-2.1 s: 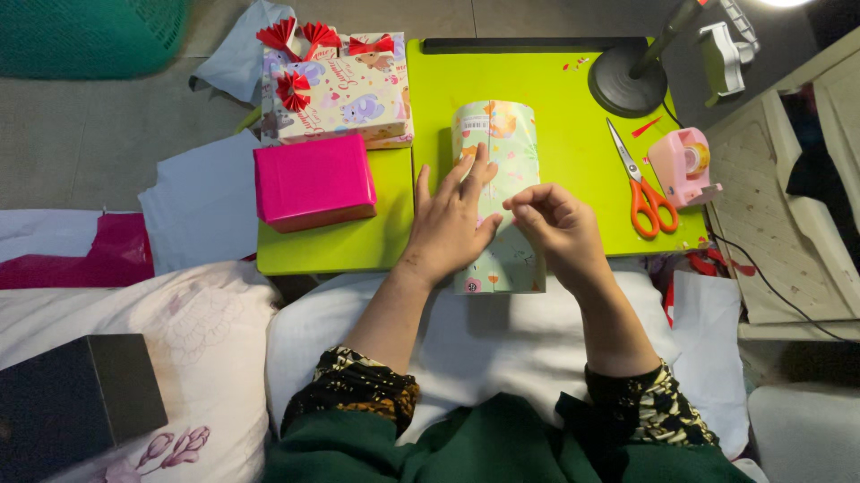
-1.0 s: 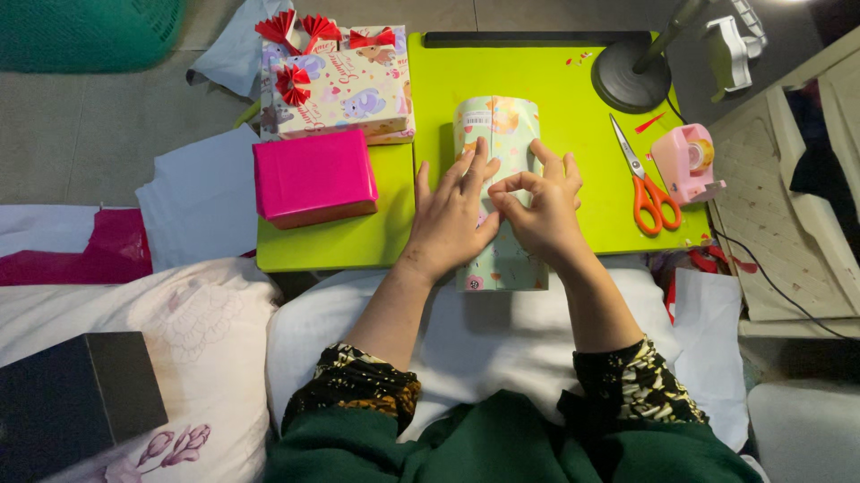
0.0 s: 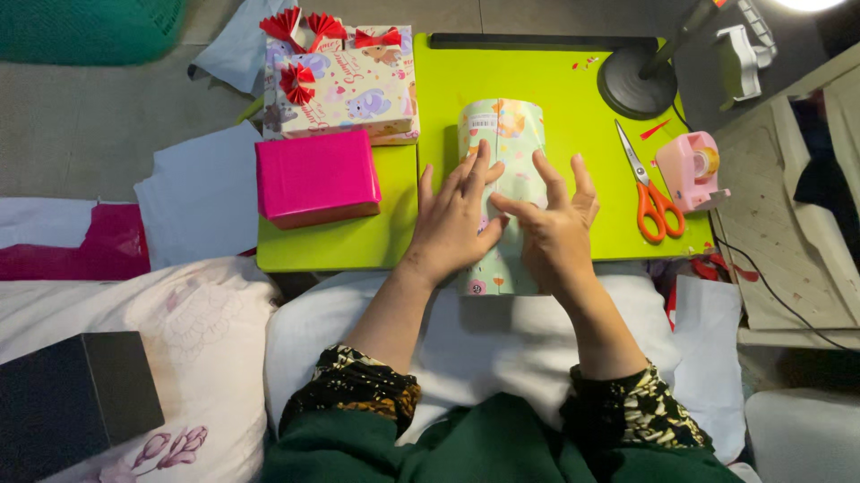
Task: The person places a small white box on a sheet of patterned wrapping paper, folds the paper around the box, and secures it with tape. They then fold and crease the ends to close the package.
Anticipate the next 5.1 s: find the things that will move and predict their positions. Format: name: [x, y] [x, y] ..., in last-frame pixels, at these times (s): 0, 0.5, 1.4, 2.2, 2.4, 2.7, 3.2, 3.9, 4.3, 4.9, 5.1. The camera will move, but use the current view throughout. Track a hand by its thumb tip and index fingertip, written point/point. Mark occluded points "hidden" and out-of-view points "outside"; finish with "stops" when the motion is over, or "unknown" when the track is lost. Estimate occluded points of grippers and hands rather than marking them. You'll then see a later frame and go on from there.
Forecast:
box wrapped in mint green patterned paper: [504, 196] [503, 201] [504, 235] [503, 249] [501, 250] [500, 251] [499, 254] [512, 256] [518, 260] [510, 288] [510, 285]
left hand: [502, 222]/[479, 142] [500, 227]/[479, 149] [502, 218]/[467, 170] [503, 213]/[480, 184] [501, 214]/[482, 188] [498, 215]/[482, 192] [490, 208]/[483, 193] [519, 222]/[477, 179] [525, 226]/[480, 179] [520, 232]/[515, 216] [518, 233]/[509, 215]
right hand: [527, 216]/[499, 199] [530, 227]/[498, 209] [538, 239]/[549, 196] [530, 244]/[551, 210] [531, 248]/[546, 212] [529, 252]/[546, 216] [525, 253]/[551, 209] [549, 237]/[536, 219] [553, 227]/[541, 206] [581, 203]/[575, 214] [583, 205]/[581, 219]

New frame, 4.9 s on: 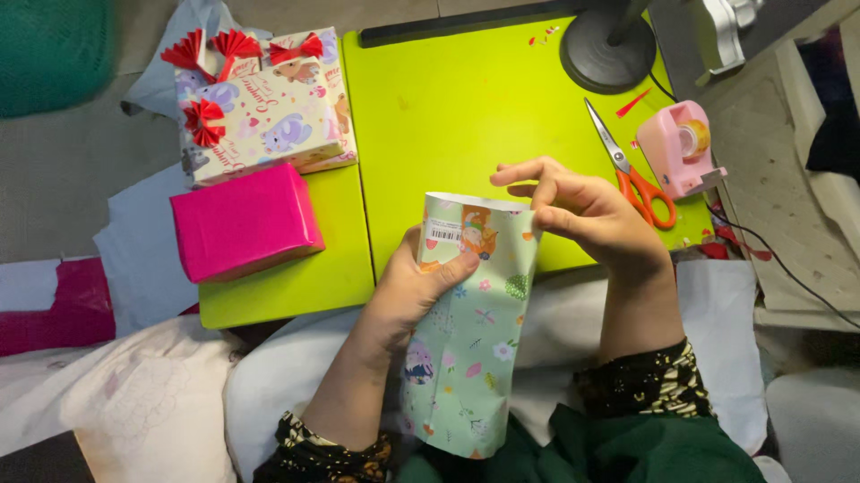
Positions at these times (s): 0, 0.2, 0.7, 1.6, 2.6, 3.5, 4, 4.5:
box wrapped in mint green patterned paper: [469, 322] [470, 318] [455, 287] [500, 194] [474, 197] stops
left hand: [475, 255]/[474, 229] [473, 255]/[469, 227] [444, 234]/[428, 199] [486, 262]/[512, 215] [414, 260]/[379, 222] [424, 260]/[403, 216] [433, 264]/[402, 207] [419, 280]/[389, 238]
right hand: [540, 216]/[538, 225] [546, 216]/[548, 229] [501, 271]/[506, 191] [601, 182]/[603, 159] [482, 250]/[489, 219] [477, 250]/[488, 229] stops

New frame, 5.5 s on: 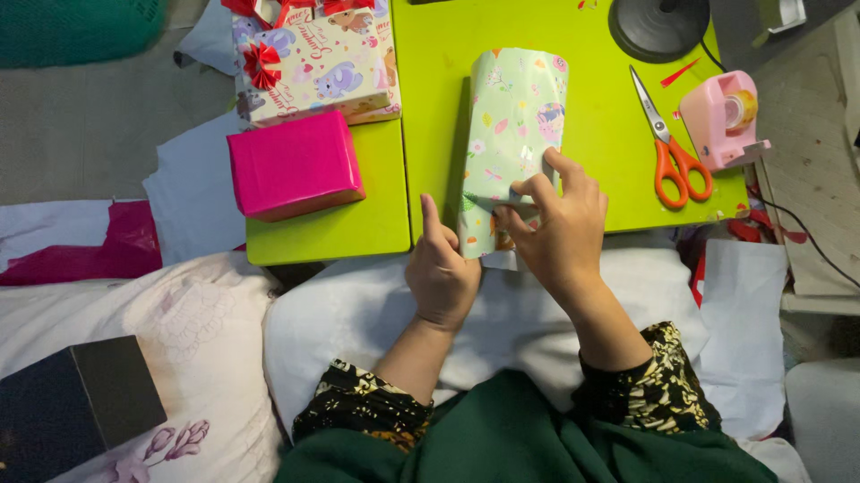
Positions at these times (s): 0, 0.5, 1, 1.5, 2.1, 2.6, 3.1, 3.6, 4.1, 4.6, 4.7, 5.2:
left hand: [473, 231]/[421, 197] [486, 247]/[440, 208] [504, 279]/[442, 216] [490, 256]/[469, 210] [482, 208]/[486, 175] [481, 230]/[464, 172] [469, 244]/[437, 209] [483, 253]/[435, 200] [483, 213]/[410, 170] [477, 211]/[416, 168] [476, 212]/[419, 170] [476, 225]/[424, 177]

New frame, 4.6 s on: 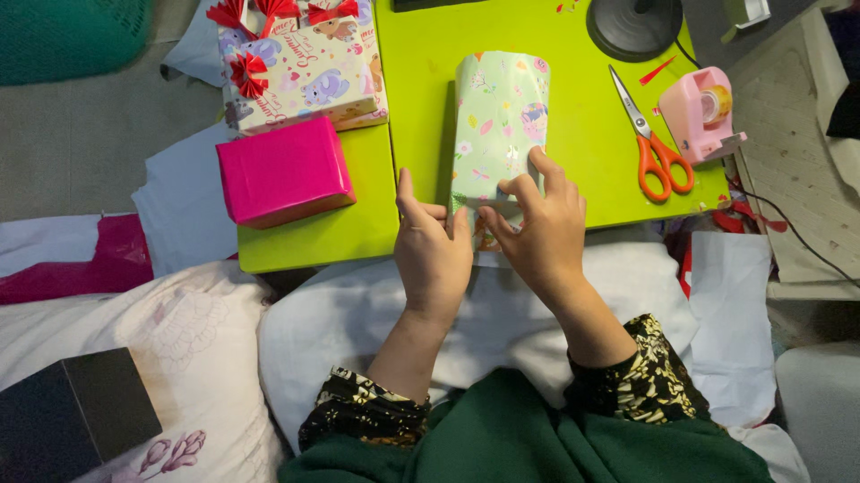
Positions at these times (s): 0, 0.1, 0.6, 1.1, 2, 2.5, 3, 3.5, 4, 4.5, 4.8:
left hand: [464, 212]/[403, 171] [464, 212]/[405, 172] [463, 225]/[411, 179] [452, 212]/[429, 159] [474, 203]/[471, 160] [472, 204]/[467, 159] [477, 203]/[464, 157] [471, 205]/[455, 152] [485, 206]/[492, 177] [489, 204]/[498, 184] [489, 204]/[498, 184]
right hand: [485, 214]/[507, 190] [486, 214]/[507, 189] [489, 211]/[510, 187] [487, 210]/[507, 188] [490, 209]/[507, 188] [489, 224]/[510, 213] [496, 211]/[516, 206] [490, 208]/[507, 175] [510, 205]/[503, 178] [553, 216]/[546, 211] [545, 218]/[542, 221]

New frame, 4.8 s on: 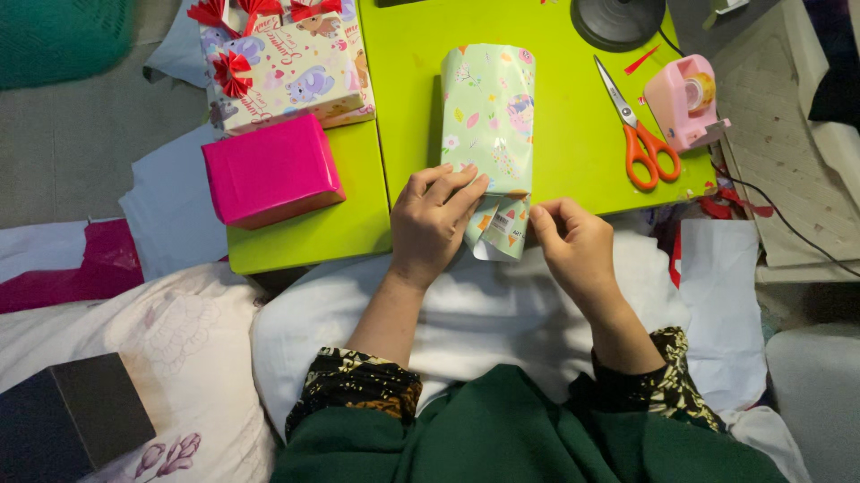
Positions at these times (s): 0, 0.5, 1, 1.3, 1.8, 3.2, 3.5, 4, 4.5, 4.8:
left hand: [477, 200]/[485, 179] [477, 199]/[484, 179] [478, 199]/[485, 177] [480, 198]/[487, 177] [480, 198]/[487, 178] [481, 199]/[486, 177] [481, 198]/[486, 178] [484, 200]/[486, 177] [482, 207]/[472, 190] [479, 208]/[468, 208]
right hand: [533, 212]/[530, 216] [533, 219]/[534, 206] [538, 220]/[519, 207] [553, 221]/[515, 212] [534, 216]/[526, 207] [512, 209]/[521, 199] [503, 211]/[518, 201] [495, 201]/[518, 197] [494, 198]/[519, 189] [497, 201]/[519, 184]

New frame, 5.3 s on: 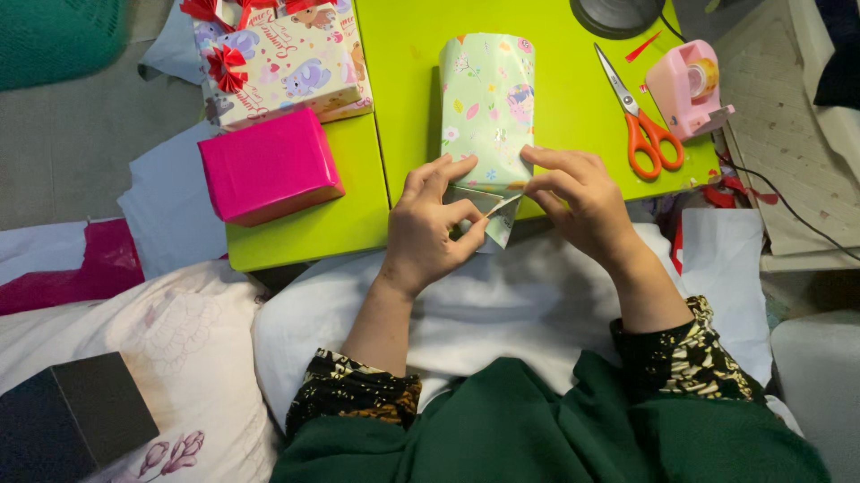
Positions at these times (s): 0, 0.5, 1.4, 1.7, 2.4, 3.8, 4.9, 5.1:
left hand: [482, 222]/[475, 221] [480, 198]/[479, 161] [481, 192]/[487, 166] [482, 191]/[488, 165] [483, 194]/[490, 170] [489, 201]/[483, 154] [484, 200]/[481, 159] [483, 195]/[481, 159]
right hand: [530, 195]/[532, 184] [537, 191]/[537, 183] [520, 203]/[532, 212] [525, 199]/[527, 209] [529, 194]/[537, 171] [498, 193]/[528, 178] [520, 240]/[503, 208] [528, 228]/[523, 203]

